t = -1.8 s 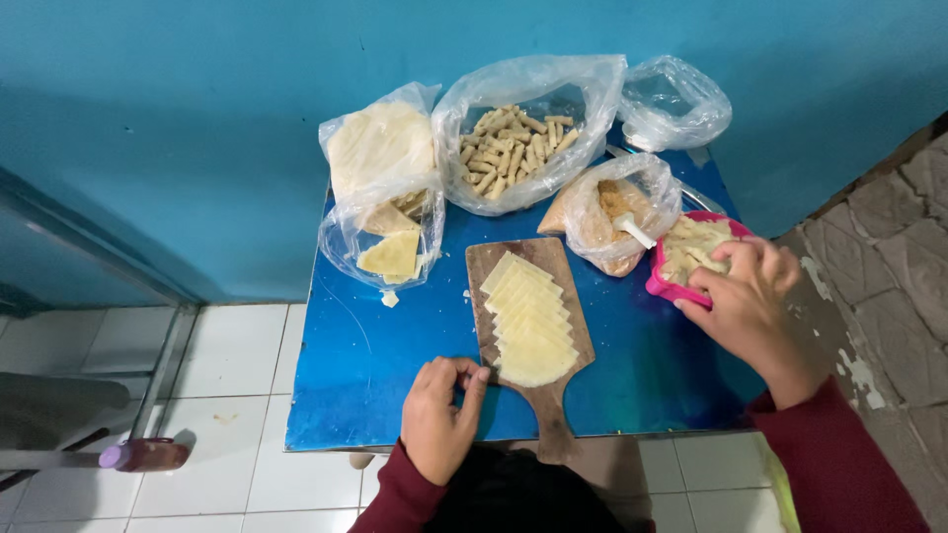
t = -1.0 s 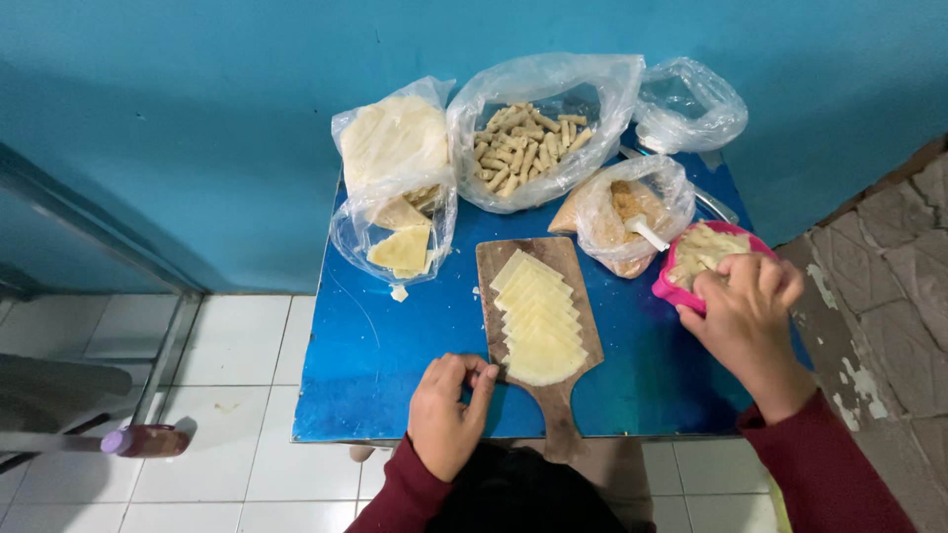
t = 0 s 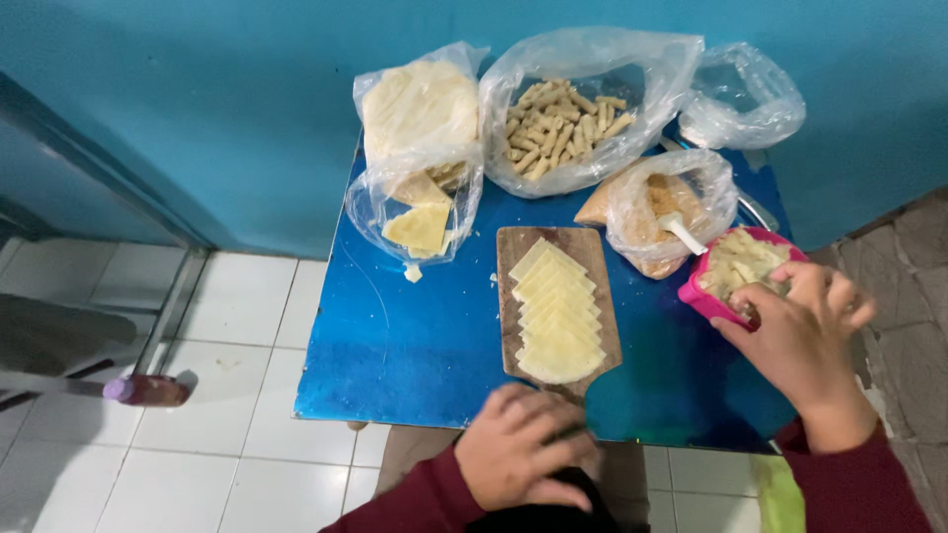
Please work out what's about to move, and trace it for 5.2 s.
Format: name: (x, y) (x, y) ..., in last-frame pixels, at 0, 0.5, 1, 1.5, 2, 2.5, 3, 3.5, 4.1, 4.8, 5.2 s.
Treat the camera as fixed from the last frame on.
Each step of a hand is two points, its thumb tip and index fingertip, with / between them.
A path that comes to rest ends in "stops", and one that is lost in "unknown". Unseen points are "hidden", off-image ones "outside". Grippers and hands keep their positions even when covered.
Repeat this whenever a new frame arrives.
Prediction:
wooden cutting board: (558, 315) (536, 229) (500, 211) stops
pink bowl of paste: (745, 275) (689, 202) (614, 179) stops
thin yellow pastry wrapper: (560, 352) (534, 262) (498, 231) stops
left hand: (583, 488)/(575, 436) (539, 319)/(537, 294) (489, 195)/(488, 160) (484, 219)/(483, 179) (487, 227)/(484, 186) (483, 214)/(480, 173) (486, 218)/(482, 177) (483, 213)/(479, 172) (472, 210)/(465, 167) (468, 208)/(461, 165) (466, 204)/(459, 162)
right hand: (721, 329)/(742, 313) (657, 237)/(685, 228) (541, 207)/(513, 193) (533, 210)/(506, 202) (530, 197)/(504, 185) (528, 225)/(501, 226) (551, 240)/(524, 215) (531, 199)/(500, 191) (526, 188)/(490, 178) (506, 149)/(484, 132) (507, 157)/(485, 160)

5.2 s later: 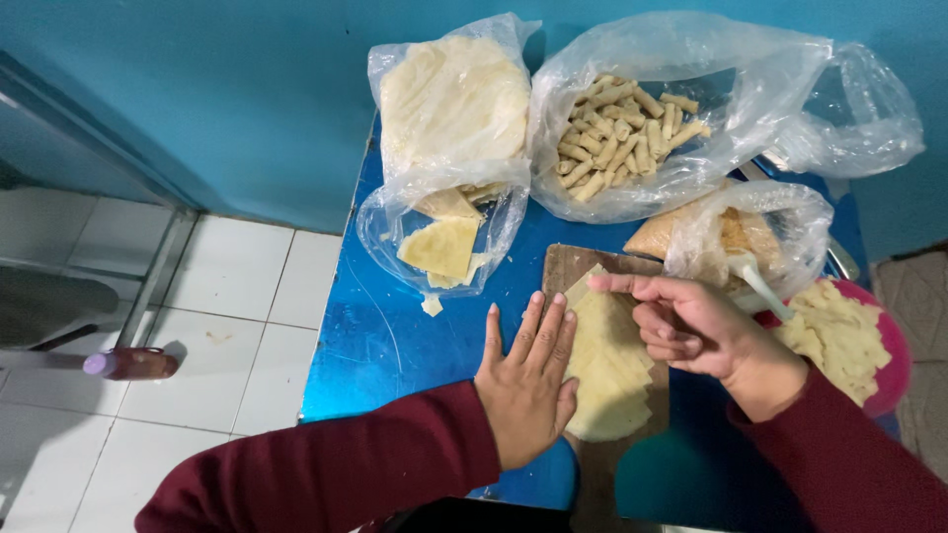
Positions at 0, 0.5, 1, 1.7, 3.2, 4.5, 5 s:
pink bowl of paste: (832, 343) (832, 343) (832, 343) (813, 354) (851, 365) stops
left hand: (575, 387)/(568, 313) (571, 392)/(564, 319) (549, 405)/(543, 334) (567, 401)/(558, 330) (582, 387)/(573, 314) stops
right hand: (640, 293)/(596, 284) (642, 323)/(598, 273) (693, 374)/(670, 336) (780, 418)/(796, 397) (666, 287)/(627, 257) (657, 349)/(611, 299) (674, 336)/(608, 300)

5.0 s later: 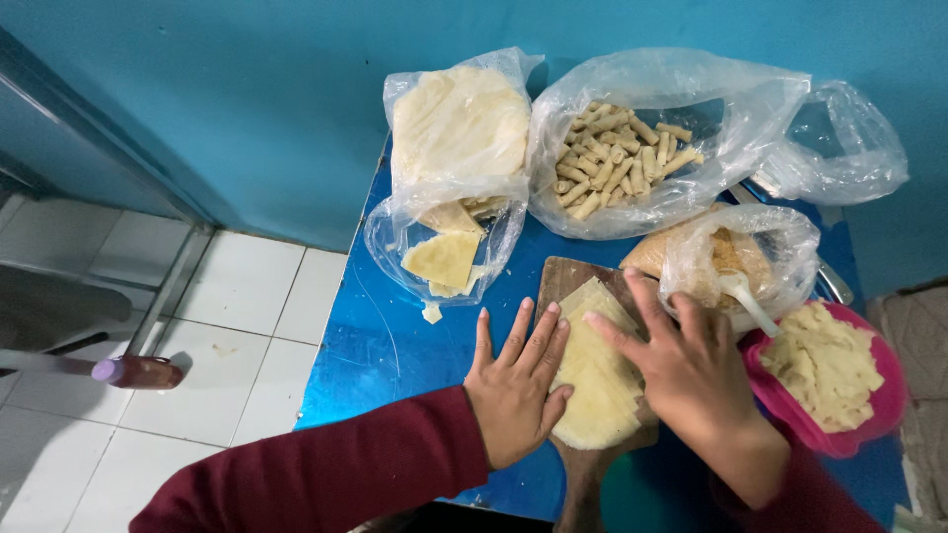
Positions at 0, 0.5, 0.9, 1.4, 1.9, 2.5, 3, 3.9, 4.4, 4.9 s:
right hand: (657, 345)/(595, 310) (675, 329)/(632, 288) (648, 320)/(618, 291) (660, 313)/(617, 302) (666, 352)/(616, 342) (684, 429)/(627, 413) (687, 382)/(627, 339) (643, 360)/(596, 321) (653, 360)/(635, 322) (672, 356)/(626, 325)

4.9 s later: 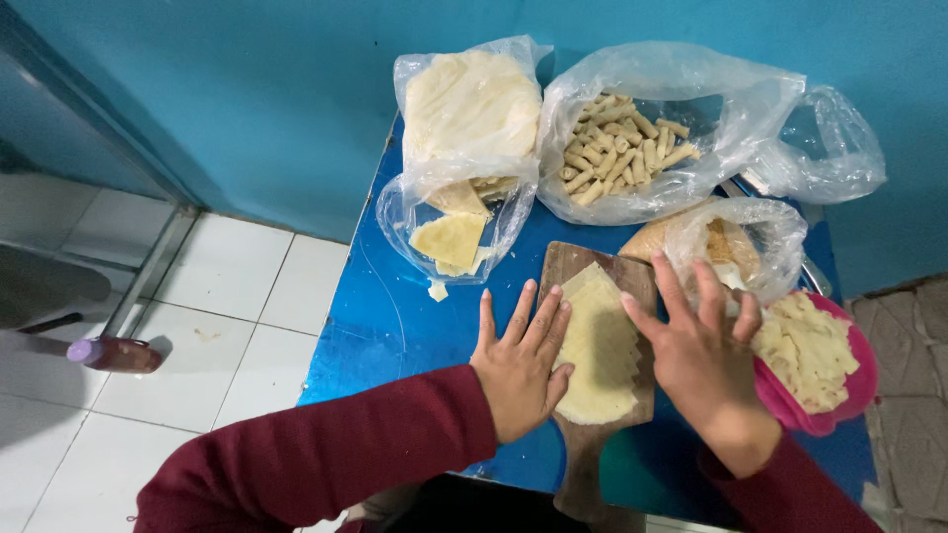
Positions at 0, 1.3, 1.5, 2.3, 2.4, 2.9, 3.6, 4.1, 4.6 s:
white plastic spoon: (733, 283) (733, 283) (733, 283) (733, 283) (733, 283) (733, 283) (723, 263) (750, 275) (756, 277)
right hand: (669, 330)/(627, 302) (635, 458)/(597, 394) (640, 455)/(635, 447) (630, 411)/(621, 410) (617, 411)/(619, 409) (761, 352)/(785, 326) (738, 272)/(740, 260) (807, 258)/(778, 265) (820, 258)/(794, 262)

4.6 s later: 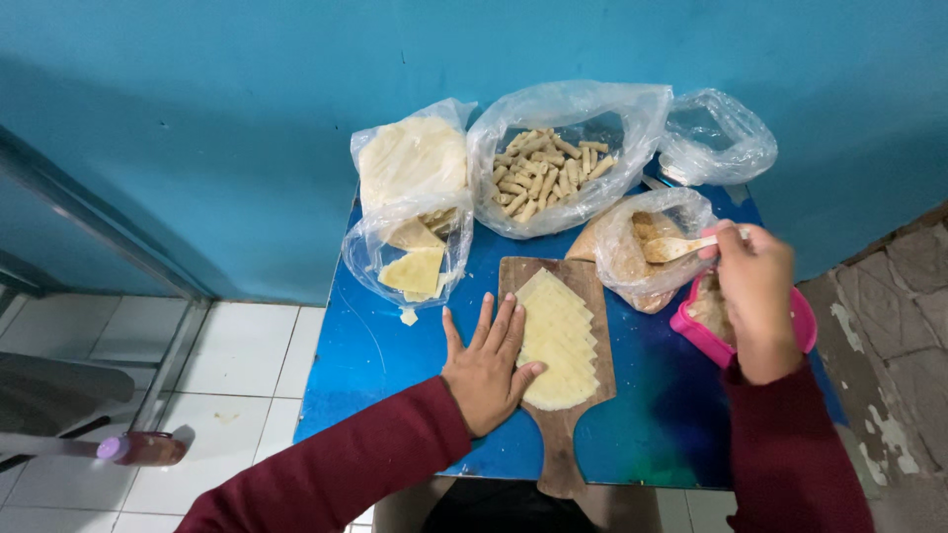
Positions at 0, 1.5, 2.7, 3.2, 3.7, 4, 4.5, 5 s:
white plastic spoon: (686, 246) (594, 387) (672, 268) stops
thin yellow pastry wrapper: (560, 381) (560, 381) (577, 391) (579, 393) (577, 394) (580, 399) stops
left hand: (538, 364)/(517, 306) (536, 405)/(523, 405) (536, 432)/(552, 394) (558, 404)/(558, 370) (553, 405)/(560, 367) (555, 417)/(572, 395) (542, 423)/(559, 399) (558, 412)/(555, 397)
right hand: (720, 214)/(704, 223) (620, 425)/(606, 414) (671, 325)/(681, 301) (601, 405)/(615, 398) (591, 400)/(601, 388) (591, 400)/(597, 380) (591, 423)/(579, 400) (582, 401)/(582, 394)

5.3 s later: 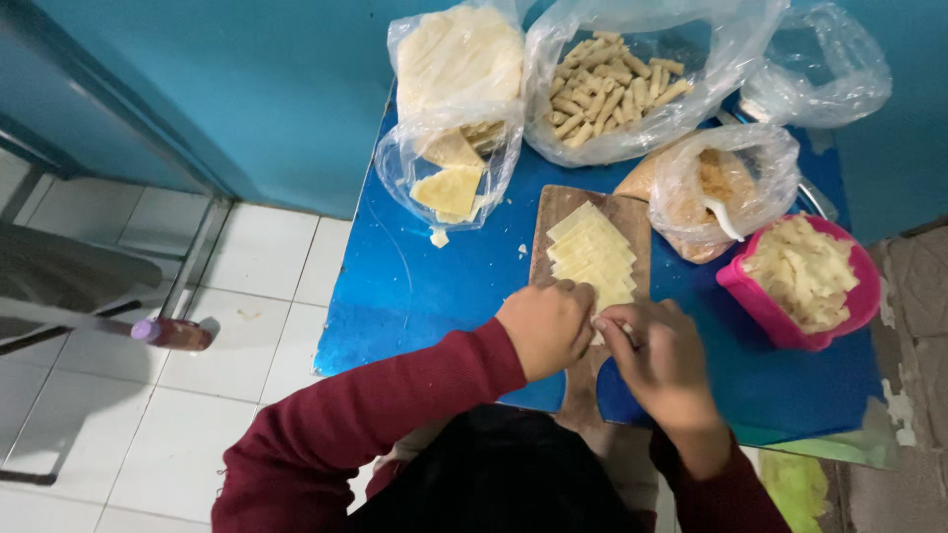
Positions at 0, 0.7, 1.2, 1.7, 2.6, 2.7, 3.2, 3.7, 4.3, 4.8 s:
white plastic spoon: (723, 219) (723, 219) (723, 219) (723, 219) (723, 219) (723, 219) (723, 219) (723, 214) (712, 204) (727, 191)
thin yellow pastry wrapper: (597, 329) (581, 310) (582, 300) (579, 295) (576, 273) (579, 268) (605, 279) hidden hidden hidden
left hand: (591, 322)/(579, 312) (575, 319)/(572, 302) (570, 301)/(571, 297) (573, 296)/(572, 290) (567, 301)/(563, 268) (568, 301)/(563, 268) (597, 285)/(603, 267) (652, 105)/(649, 102) (615, 135)/(643, 98) (567, 295)/(555, 267)
right hand: (601, 322)/(605, 320) (584, 320)/(590, 307) (589, 303)/(592, 296) (587, 300)/(590, 296) (593, 291)/(577, 273) (594, 279)/(584, 261) (629, 268)/(617, 250) (699, 231)/(734, 198) (707, 204)/(713, 191) (761, 181)/(741, 178)

